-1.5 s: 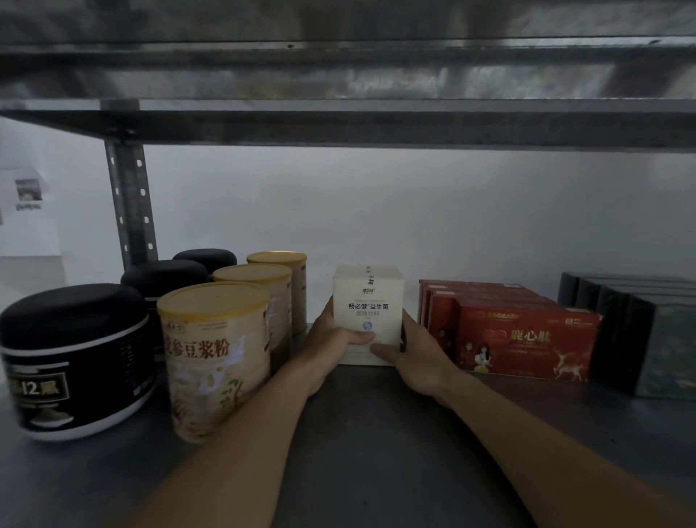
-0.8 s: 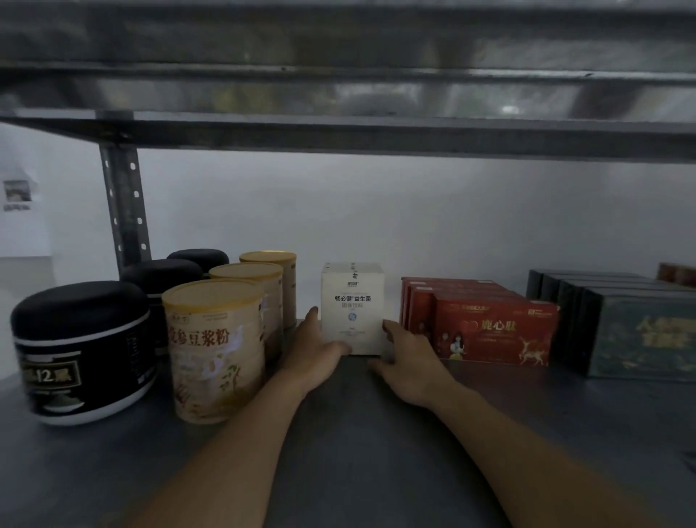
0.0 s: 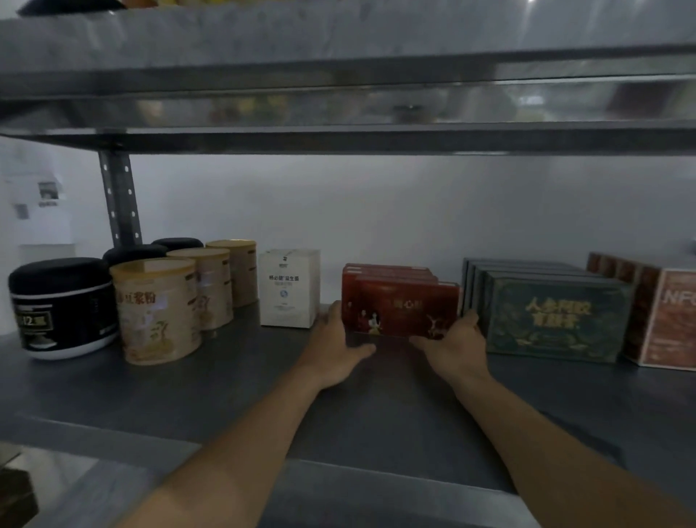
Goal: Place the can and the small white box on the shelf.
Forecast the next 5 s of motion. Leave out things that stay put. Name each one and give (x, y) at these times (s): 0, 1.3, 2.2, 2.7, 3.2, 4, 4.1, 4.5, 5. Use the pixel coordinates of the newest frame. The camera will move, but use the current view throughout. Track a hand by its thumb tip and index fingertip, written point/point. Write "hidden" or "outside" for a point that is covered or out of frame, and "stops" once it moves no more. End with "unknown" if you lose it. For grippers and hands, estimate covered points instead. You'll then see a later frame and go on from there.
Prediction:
bunch of dark green boxes: (552, 314) (552, 314) (552, 314) (552, 314) (552, 314) (537, 312) (540, 312) (539, 312) (533, 312)
left hand: (375, 342)/(348, 299) (387, 319)/(364, 284) (383, 313)/(362, 283) (368, 325)/(361, 311) (452, 356)/(416, 327) (538, 331)/(458, 288) (547, 327)/(469, 288) (531, 328)/(505, 300) (519, 323)/(496, 301)
right hand: (411, 337)/(457, 318) (401, 328)/(413, 287) (398, 322)/(409, 287) (417, 325)/(442, 321) (560, 351)/(619, 325) (565, 321)/(579, 306) (574, 308)/(575, 299) (565, 307)/(563, 301) (557, 312)/(560, 297)

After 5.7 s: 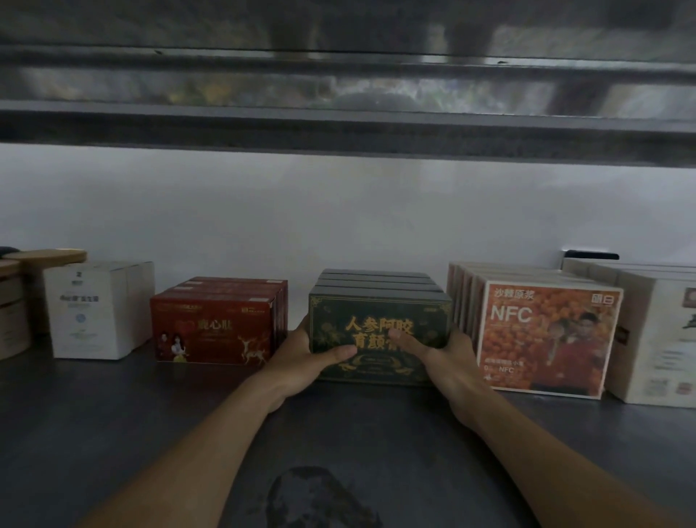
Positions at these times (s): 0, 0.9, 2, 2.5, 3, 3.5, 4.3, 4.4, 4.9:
bunch of orange NFC boxes: (545, 336) (545, 336) (517, 331) (524, 331) (529, 332) (535, 335) stops
bunch of wide cream boxes: (658, 337) (658, 337) (658, 337) (658, 337) (658, 337) (658, 337) (622, 329) (625, 331) (652, 336)
left hand: (357, 344)/(340, 317) (322, 374)/(299, 357) (530, 362)/(482, 321) (547, 365)/(495, 327) (523, 363)/(491, 328) (520, 379)/(476, 367) outside/(613, 354) outside/(618, 352) (682, 373)/(637, 344)
right hand: (392, 333)/(410, 313) (473, 367)/(484, 361) (550, 347)/(563, 322) (543, 339)/(547, 317) (536, 347)/(548, 319) (668, 389)/(673, 371) outside outside outside

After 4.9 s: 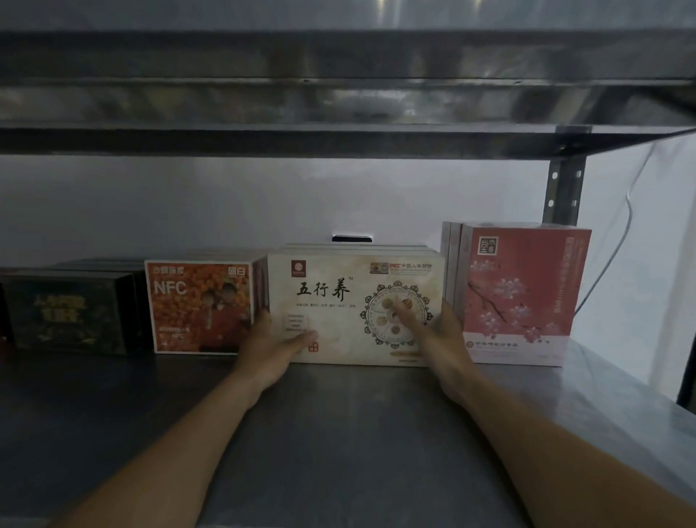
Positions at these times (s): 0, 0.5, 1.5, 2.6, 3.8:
bunch of pink blossom boxes: (521, 295) (521, 295) (521, 295) (496, 293) (502, 294)
left hand: (315, 334)/(293, 311) (313, 336)/(292, 314) (397, 385)/(377, 365) (504, 323)/(460, 300) (515, 327)/(464, 293)
right hand: (389, 302)/(398, 294) (393, 300)/(401, 293) (479, 354)/(504, 332) (548, 282)/(533, 289) (561, 280)/(538, 294)

